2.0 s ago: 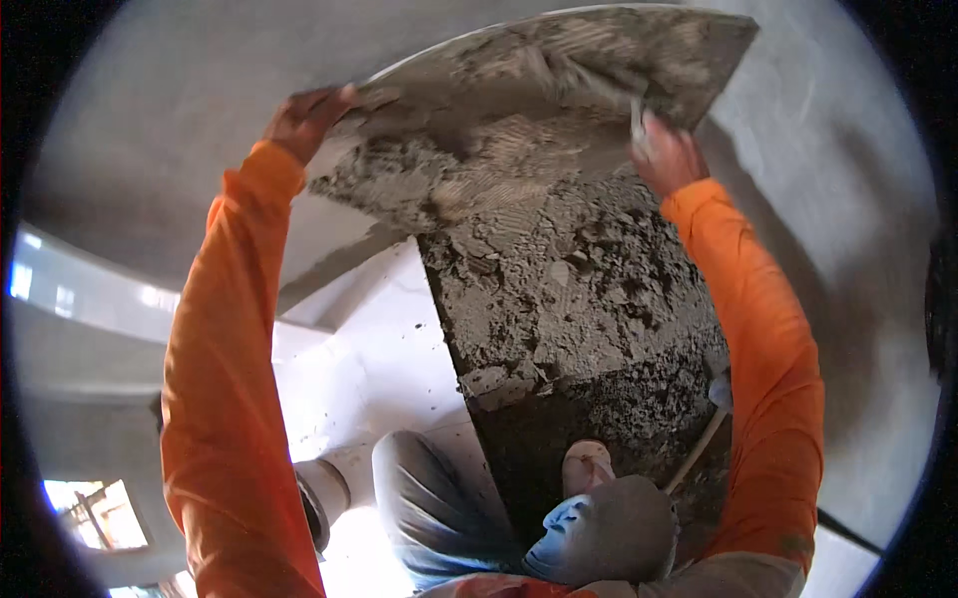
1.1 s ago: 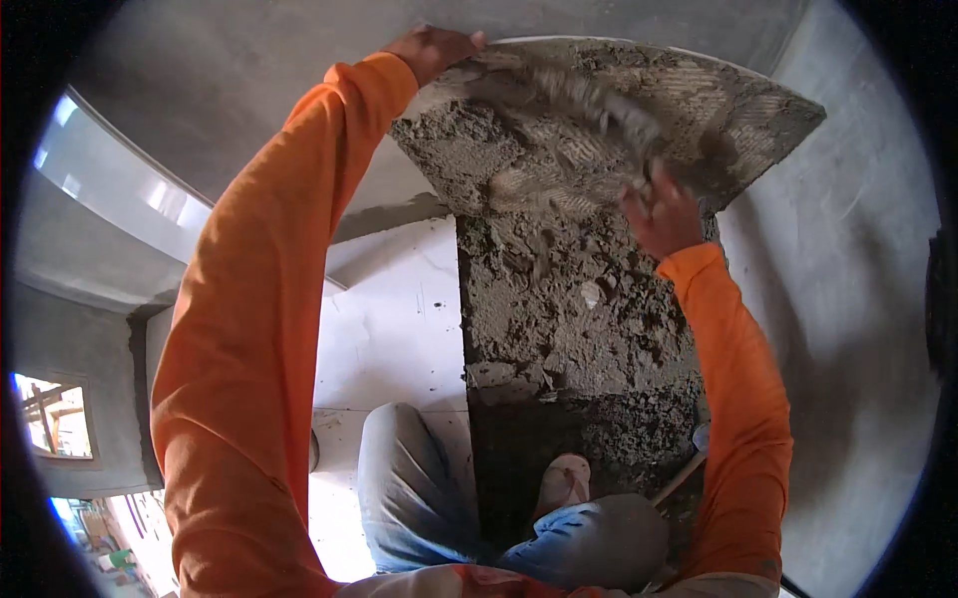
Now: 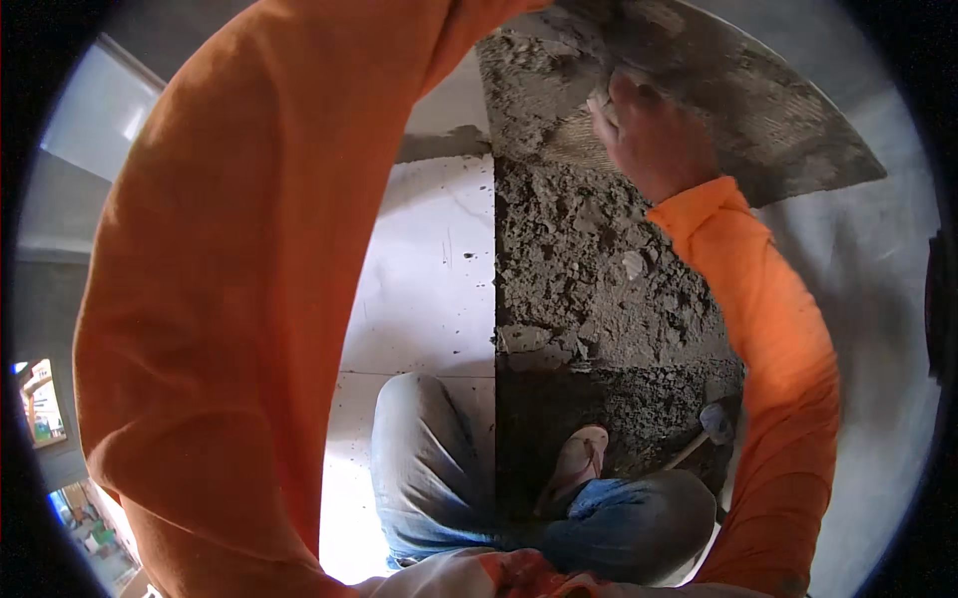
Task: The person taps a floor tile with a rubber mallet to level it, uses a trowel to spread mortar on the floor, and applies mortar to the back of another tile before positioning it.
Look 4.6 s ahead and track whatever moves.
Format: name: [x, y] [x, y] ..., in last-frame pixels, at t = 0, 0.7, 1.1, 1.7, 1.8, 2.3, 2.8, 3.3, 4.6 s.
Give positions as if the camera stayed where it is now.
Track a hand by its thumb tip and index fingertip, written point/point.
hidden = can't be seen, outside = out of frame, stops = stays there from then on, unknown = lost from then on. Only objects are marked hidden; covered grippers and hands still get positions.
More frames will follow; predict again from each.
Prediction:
large white floor tile with mortared back: [659, 102] [664, 130] [659, 100] [674, 105] [674, 115] [705, 126] [655, 100] [671, 93] [681, 84]
pointed trowel with wooden handle: [603, 72] [570, 178] [599, 186] [622, 179] [616, 186] [695, 199] [726, 188] [706, 196] [790, 177]
left hand: [627, 13]/outside [628, 33]/[644, 25] [635, 11]/outside outside outside [671, 12]/outside outside outside outside
right hand: [606, 109]/[624, 91] [583, 198]/[588, 192] [606, 203]/[615, 192] [626, 196]/[635, 182] [623, 206]/[631, 195] [702, 217]/[705, 207] [734, 218]/[709, 198] [711, 199]/[690, 195] [803, 192]/[776, 187]

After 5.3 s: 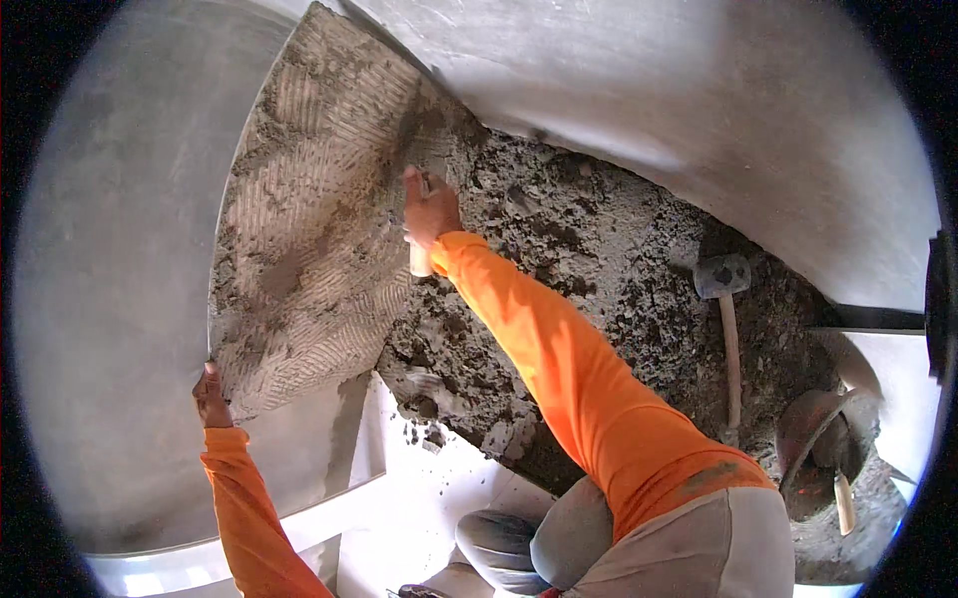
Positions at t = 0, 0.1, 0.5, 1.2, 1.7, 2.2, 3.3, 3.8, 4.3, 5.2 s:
large white floor tile with mortared back: [332, 209] [317, 214] [327, 217] [312, 217] [339, 218] [343, 209] [341, 232] [323, 242] [317, 246] [335, 234]
pointed trowel with wooden handle: [419, 179] [430, 189] [460, 205] [443, 179] [472, 188] [453, 203] [438, 250] [423, 285] [422, 299] [682, 300]
left hand: [208, 361]/[213, 384] [197, 374]/[207, 391] [205, 354]/[217, 354] [196, 363]/[203, 356] [209, 349]/[222, 363] [220, 347]/[228, 346] [219, 342]/[231, 356] [203, 355]/[214, 357] [207, 350]/[216, 361] [218, 395]/[221, 391]
right hand: [416, 176]/[424, 183] [421, 179]/[423, 191] [469, 204]/[458, 221] [440, 178]/[436, 181] [473, 184]/[462, 198] [457, 204]/[456, 227] [434, 251]/[434, 267] [422, 279]/[417, 307] [422, 278]/[414, 302] [686, 314]/[706, 302]

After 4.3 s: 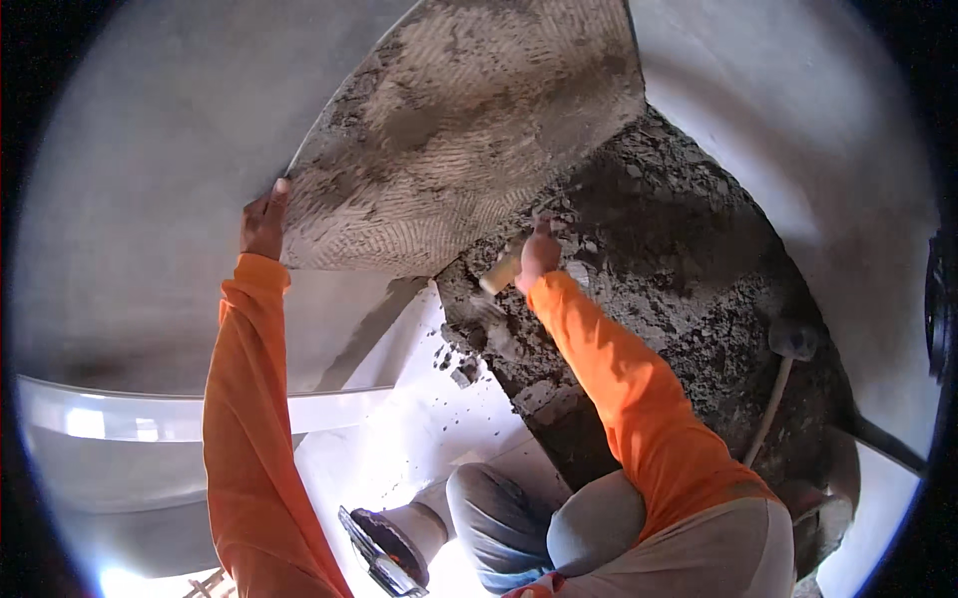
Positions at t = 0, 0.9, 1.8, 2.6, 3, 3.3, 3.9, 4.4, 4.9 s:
large white floor tile with mortared back: [457, 132] [476, 131] [487, 167] hidden hidden hidden hidden hidden hidden
pointed trowel with wooden handle: [536, 232] [761, 346] [769, 369] stops
left hand: [284, 184]/[283, 203] [269, 239]/[270, 238] [298, 294]/[315, 290] outside unknown
right hand: [545, 212]/[523, 231] [757, 361]/[773, 360] outside/[572, 10] unknown

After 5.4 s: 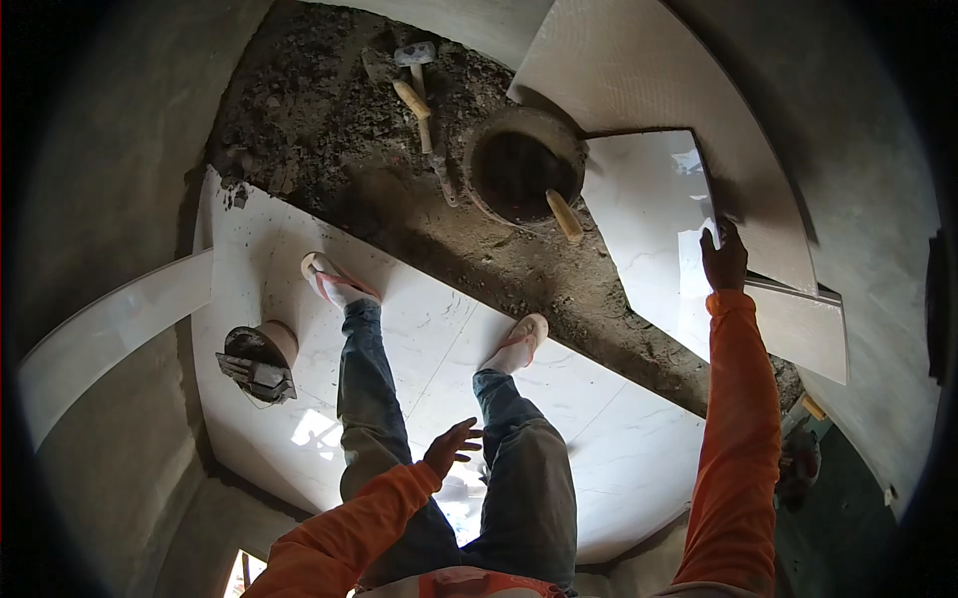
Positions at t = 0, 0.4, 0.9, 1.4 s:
large white floor tile with mortared back: [656, 232] [660, 225] [681, 243] [681, 243]
left hand: [465, 426]/[475, 420] [396, 412]/[397, 398] [317, 432]/[300, 400] [296, 439]/[290, 398]
right hand: [705, 230]/[719, 216] [711, 236]/[729, 227] [575, 347]/[607, 321] [445, 381]/[476, 358]

